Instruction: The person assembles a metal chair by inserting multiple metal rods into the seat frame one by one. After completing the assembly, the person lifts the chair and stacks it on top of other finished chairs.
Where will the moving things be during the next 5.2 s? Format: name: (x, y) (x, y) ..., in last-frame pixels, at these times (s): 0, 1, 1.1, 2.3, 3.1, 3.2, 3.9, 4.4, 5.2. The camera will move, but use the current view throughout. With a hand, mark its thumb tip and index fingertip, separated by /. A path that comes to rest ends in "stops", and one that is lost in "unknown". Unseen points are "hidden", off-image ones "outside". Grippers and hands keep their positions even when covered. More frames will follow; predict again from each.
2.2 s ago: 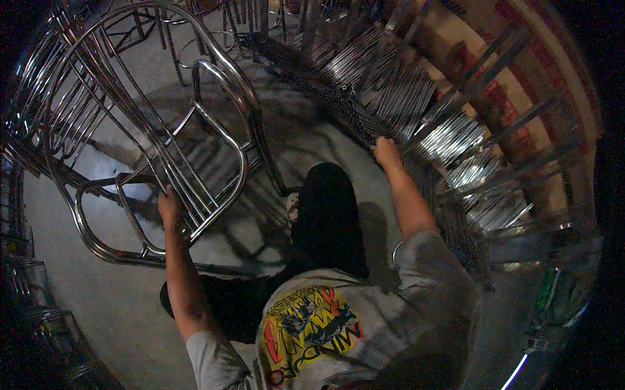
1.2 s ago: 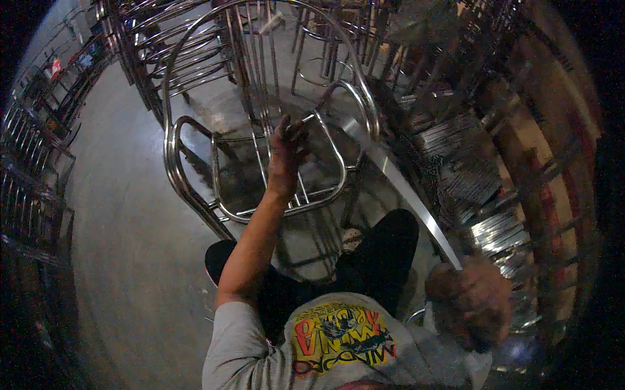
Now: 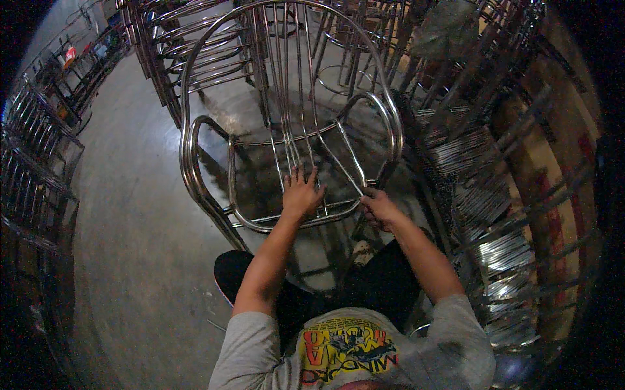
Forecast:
bent chrome rod: (319, 136) (313, 137) (305, 136) (314, 125) (303, 127) stops
left hand: (326, 186)/(313, 167) (325, 188)/(313, 169) (324, 189)/(313, 169) (320, 184)/(309, 166) (316, 184)/(308, 168) (315, 182)/(307, 166) (318, 183)/(308, 167) (310, 183)/(303, 170) (311, 185)/(304, 171)
right hand: (361, 198)/(358, 189) (341, 195)/(343, 199) (342, 195)/(342, 200) (339, 184)/(341, 189) (328, 174)/(333, 181) (323, 171)/(328, 179) (320, 182)/(327, 187) (344, 200)/(349, 201) (521, 203)/(518, 197)

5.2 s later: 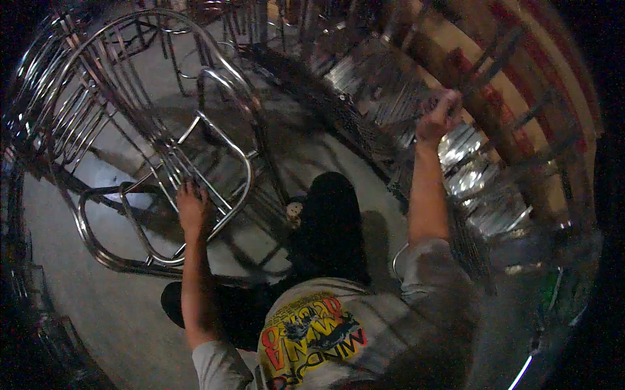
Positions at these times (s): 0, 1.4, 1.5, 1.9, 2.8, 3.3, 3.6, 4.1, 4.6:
bent chrome rod: (400, 88) (150, 195) (149, 193) (149, 183) (149, 175) (144, 184) (145, 177) (151, 171) (146, 176)
left hand: (203, 189)/(191, 179) (156, 195)/(144, 198) (155, 195)/(144, 197) (156, 193)/(148, 194) (186, 205)/(185, 210) (178, 209)/(181, 212) (173, 208)/(177, 211) (176, 202)/(181, 204) (170, 207)/(176, 208)
right hand: (439, 101)/(433, 94) (207, 235)/(207, 233) (199, 229)/(198, 226) (197, 227)/(200, 223) (191, 232)/(192, 228) (216, 213)/(213, 220) (217, 216)/(214, 224) stops

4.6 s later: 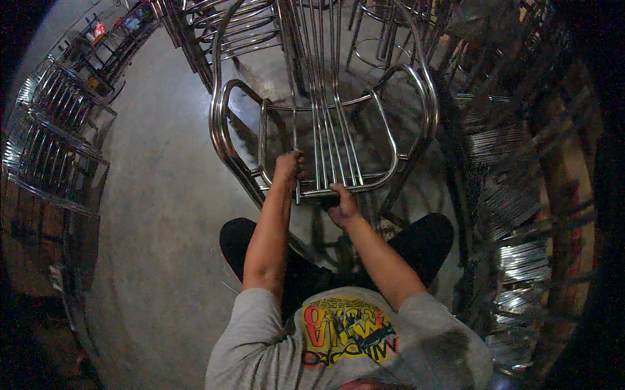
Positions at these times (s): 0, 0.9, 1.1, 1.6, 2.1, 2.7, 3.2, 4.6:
bent chrome rod: hidden hidden hidden hidden hidden (484, 281) (552, 244) (353, 124)
left hand: (298, 148)/(302, 152) (302, 146)/(304, 152) (307, 139)/(308, 147) (312, 151)/(310, 154) (290, 143)/(288, 149) (290, 142)/(290, 145) (315, 127)/(299, 116) (353, 119)/(345, 110)
right hand: (332, 185)/(326, 186) (331, 187)/(326, 190) (334, 185)/(324, 190) (335, 182)/(325, 185) (495, 239)/(493, 239) (480, 281)/(479, 289) (505, 270)/(511, 277) (377, 214)/(375, 206)

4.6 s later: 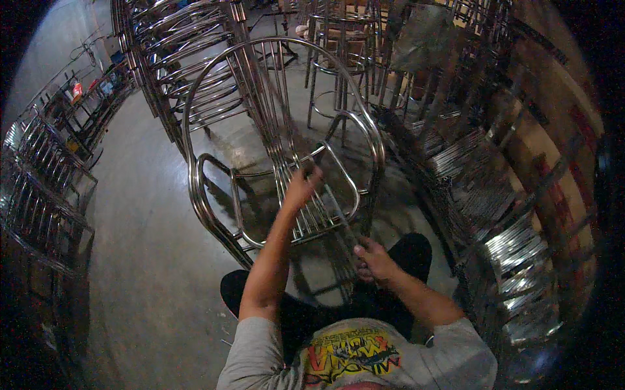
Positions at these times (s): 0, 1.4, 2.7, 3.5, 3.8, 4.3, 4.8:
bent chrome rod: (318, 175) (315, 154) (301, 156) stops
bent chrome rod: hidden hidden hidden (493, 276) (541, 230) (550, 135) (255, 143)
left hand: (318, 171)/(310, 165) (326, 207)/(316, 190) (315, 207)/(308, 190) (310, 205)/(303, 189) (313, 203)/(305, 188) (368, 177)/(356, 120) (267, 174)/(272, 177)
right hand: (355, 248)/(352, 243) (330, 197)/(332, 198) (381, 207)/(384, 201) (473, 284)/(480, 284) (491, 274)/(498, 276) (530, 207)/(541, 199) (511, 123)/(523, 105)

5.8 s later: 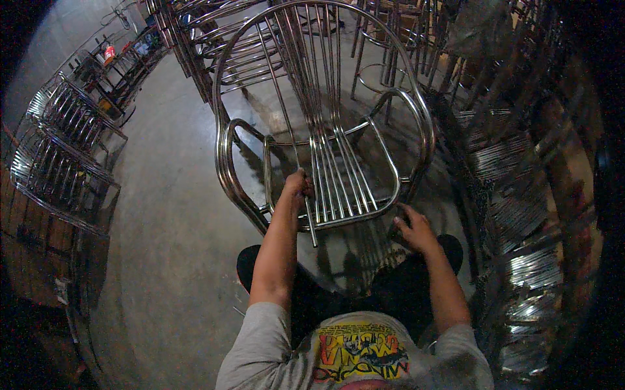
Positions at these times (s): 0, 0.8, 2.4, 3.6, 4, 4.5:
bent chrome rod: (294, 142) (295, 142) (301, 143) (284, 131) (286, 135) (289, 145)
bent chrome rod: hidden hidden hidden (478, 366) (492, 364) hidden
left hand: (301, 165)/(305, 175) (301, 161)/(300, 163) (312, 183)/(307, 184) (283, 180)/(275, 173) (288, 181)/(278, 172) (297, 151)/(282, 139)
right hand: (394, 220)/(401, 204) (311, 225)/(301, 227) (326, 215)/(317, 226) (471, 367)/(477, 369) (481, 361)/(482, 366) unknown

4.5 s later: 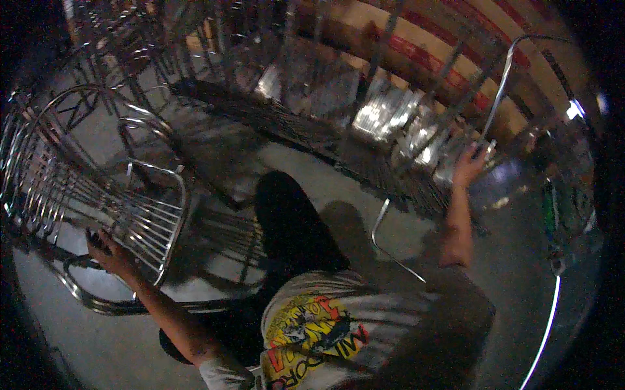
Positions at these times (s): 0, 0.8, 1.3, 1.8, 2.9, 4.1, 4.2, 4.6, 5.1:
bent chrome rod: (514, 43) (107, 139) (138, 197) (129, 170) (123, 184) (123, 181) stops
left hand: (100, 231)/(89, 232) (130, 206)/(111, 204) (150, 206)/(138, 207) (176, 206)/(160, 201) (177, 206)/(158, 200) (173, 208)/(159, 200) (172, 208)/(160, 200) (161, 199)/(154, 192) (161, 197)/(155, 193)
right hand: (470, 145)/(477, 143) (333, 54)/(335, 27) (216, 220)/(221, 215) (189, 186)/(194, 191) (176, 185)/(183, 189) (170, 193)/(174, 183) stops

